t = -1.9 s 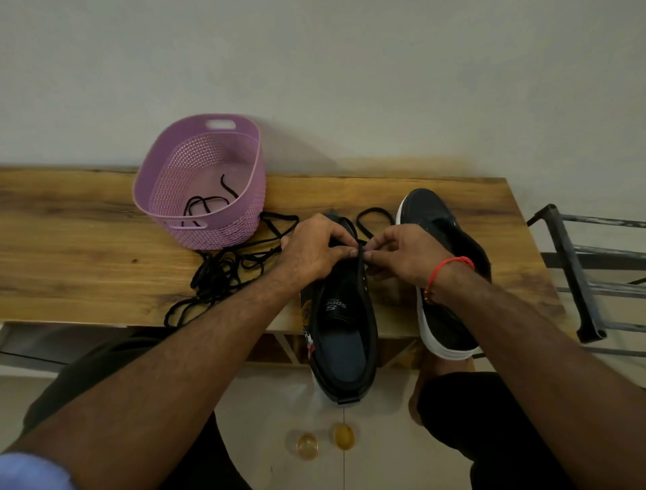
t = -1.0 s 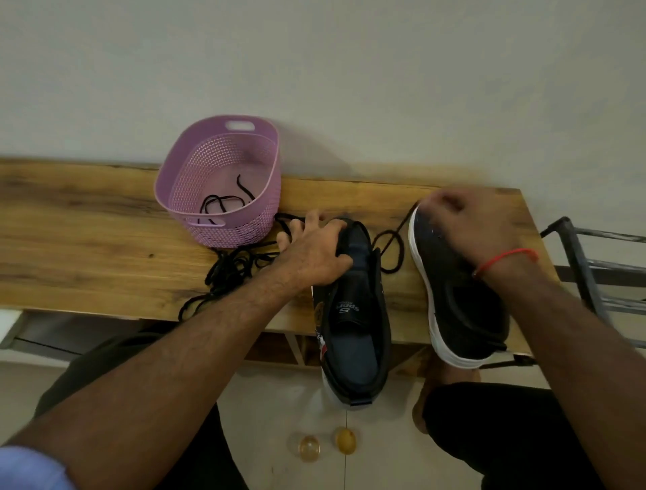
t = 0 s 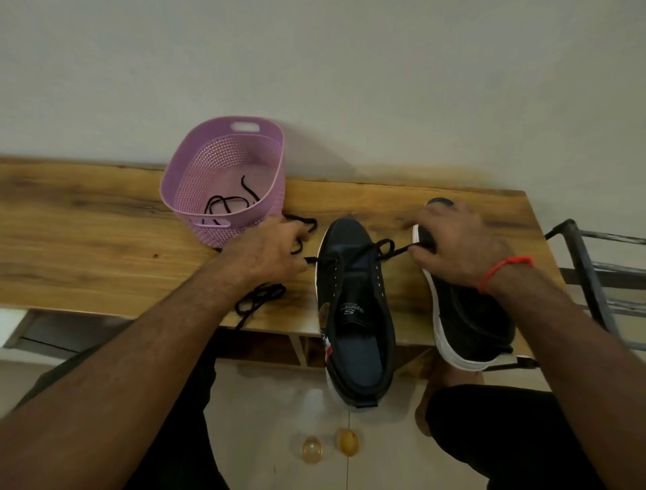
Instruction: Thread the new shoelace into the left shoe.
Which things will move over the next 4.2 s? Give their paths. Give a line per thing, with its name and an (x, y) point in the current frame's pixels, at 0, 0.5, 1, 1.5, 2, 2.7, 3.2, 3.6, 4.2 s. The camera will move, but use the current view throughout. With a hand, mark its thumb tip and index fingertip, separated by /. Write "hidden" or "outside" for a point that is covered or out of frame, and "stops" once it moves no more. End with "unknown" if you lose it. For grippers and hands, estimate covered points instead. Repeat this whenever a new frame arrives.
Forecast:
black flat shoelace: (363, 252) (360, 260) (356, 259) (380, 259) (373, 255) (355, 253) (367, 244) (377, 219) (376, 218)
left hand: (306, 263)/(305, 239) (285, 256)/(284, 240) (286, 261)/(275, 256) (341, 222)/(342, 216) (328, 185)/(330, 185) (347, 230)/(345, 237) (358, 219)/(359, 223) (332, 212)/(335, 208) (338, 207)/(343, 200)
right hand: (408, 248)/(404, 228) (429, 244)/(430, 241) (417, 243)/(418, 249) (402, 222)/(381, 206) (385, 218)/(372, 221) (356, 236)/(354, 249) (359, 227)/(350, 224) (412, 213)/(412, 165) (381, 225)/(382, 185)

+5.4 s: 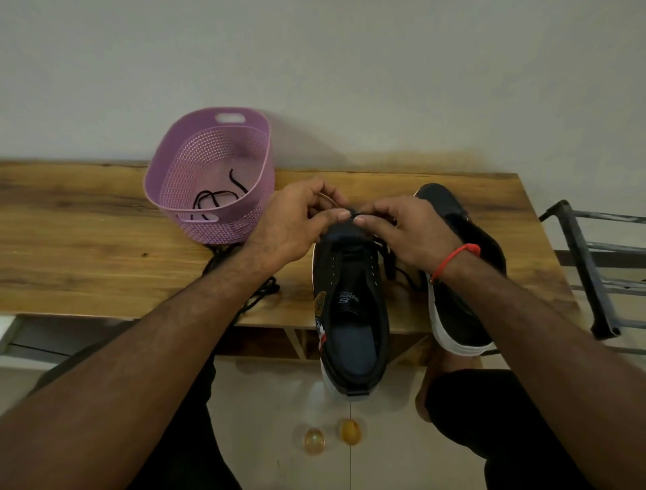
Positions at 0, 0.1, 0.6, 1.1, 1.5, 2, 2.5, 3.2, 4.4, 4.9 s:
black flat shoelace: (378, 245) (379, 244) (342, 250) (334, 255) (332, 253) (304, 232) (284, 202) (263, 196) (312, 241) (308, 245)
left hand: (346, 212)/(344, 204) (346, 209)/(339, 205) (328, 252)/(328, 254) (325, 253)/(326, 252) (326, 250)/(328, 256) (265, 167)/(270, 171) (218, 133)/(245, 135) (205, 137)/(229, 145) (313, 222)/(297, 242) (313, 243)/(302, 253)
right hand: (355, 218)/(350, 214) (359, 219)/(356, 220) (348, 244)/(345, 243) (336, 254)/(337, 251) (335, 254)/(337, 252) (339, 253)/(337, 235) (353, 251)/(354, 210) (349, 257)/(351, 214) (349, 261)/(348, 219) (348, 259)/(348, 231)

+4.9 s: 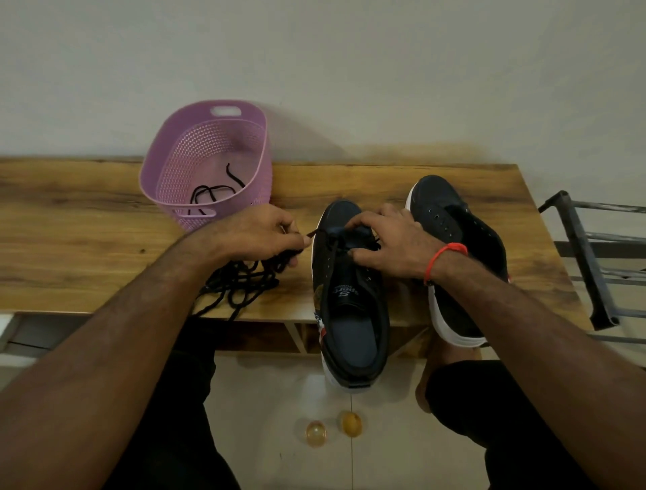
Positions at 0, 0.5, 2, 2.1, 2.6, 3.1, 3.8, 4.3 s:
black flat shoelace: (306, 238) (337, 237) (353, 232) (352, 233) (347, 225) (356, 203) (378, 209) (360, 213)
left hand: (311, 236)/(300, 246) (325, 229)/(310, 235) (359, 249)/(348, 231) (356, 247)/(344, 233) (335, 245)/(332, 218) (362, 214)/(358, 208) (342, 241)/(341, 237) (362, 235)/(357, 207)
right hand: (346, 252)/(346, 224) (354, 228)/(355, 229) (353, 235)/(346, 234) (358, 236)/(347, 230) (352, 235)/(346, 236) (345, 243)/(337, 231) (390, 187)/(385, 191) (351, 230)/(339, 231)

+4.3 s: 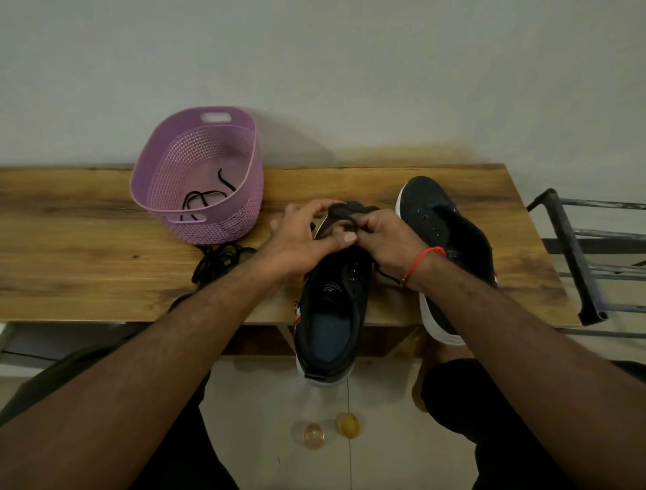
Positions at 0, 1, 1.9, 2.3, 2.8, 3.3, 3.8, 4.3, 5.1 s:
black flat shoelace: (348, 215) (351, 198) (368, 207) (347, 218) (383, 209) (356, 206) (359, 193) (342, 211) hidden
left hand: (351, 237)/(346, 209) (343, 204)/(341, 199) (330, 209)/(331, 199) (340, 215)/(341, 202) (319, 240)/(328, 211) (344, 210)/(336, 173) (311, 194)/(313, 182) (238, 134)/(236, 135) unknown
right hand: (340, 232)/(329, 233) (336, 226)/(323, 227) (384, 178)/(366, 177) (332, 229)/(324, 225) (382, 175)/(372, 179) (344, 196)/(337, 199) (357, 179)/(347, 189) (377, 171)/(352, 174) unknown

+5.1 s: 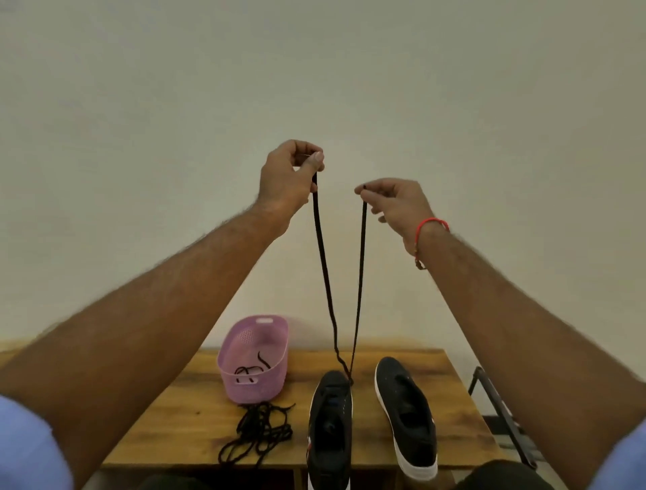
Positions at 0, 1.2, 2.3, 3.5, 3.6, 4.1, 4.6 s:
black flat shoelace: (343, 313) (350, 387) (341, 381) (331, 375) (334, 364) (346, 263) (352, 225)
left hand: (316, 153)/(318, 154) (329, 340)/(331, 344) (328, 378)/(311, 370) (309, 319)/(314, 316) (316, 283)/(319, 282) (344, 123)/(341, 119) (361, 64)/(355, 62)
right hand: (364, 193)/(357, 189) (352, 363)/(350, 366) (350, 392)/(352, 395) (367, 308)/(367, 316) (365, 277)/(365, 283) (368, 120)/(365, 116) (363, 72)/(362, 75)

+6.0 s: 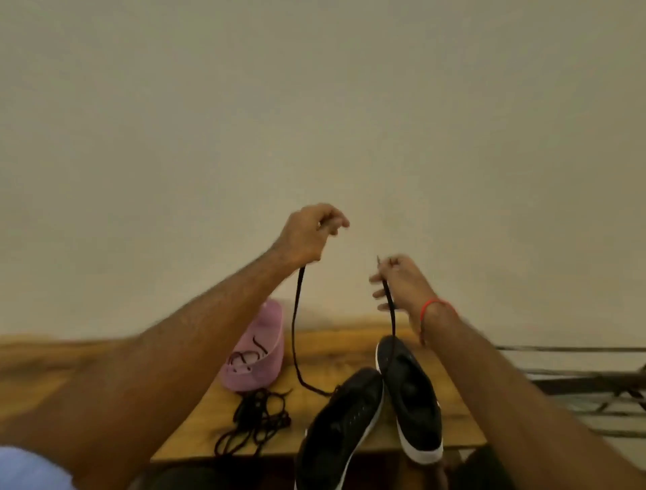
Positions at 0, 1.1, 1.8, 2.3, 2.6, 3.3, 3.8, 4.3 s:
black sneaker with white sole: (338, 429) (330, 430) (329, 427) (329, 425) (328, 425) (328, 421) (325, 418) (323, 418)
black flat shoelace: (328, 379) (335, 372) (341, 373) (339, 370) (346, 381) (344, 384) (344, 380) (342, 388)
left hand: (337, 218)/(346, 224) (314, 394)/(305, 372) (315, 393)/(306, 376) (315, 394)/(309, 378) (317, 393)/(311, 379) (315, 392)/(309, 380) (313, 375)/(304, 373) (307, 286)/(304, 278)
right hand: (382, 263)/(378, 269) (352, 358)/(349, 361) (373, 348)/(364, 341) (361, 348)/(361, 350) (376, 345)/(365, 341) (348, 379)/(351, 376) (356, 360)/(352, 361) (366, 273)/(358, 268)

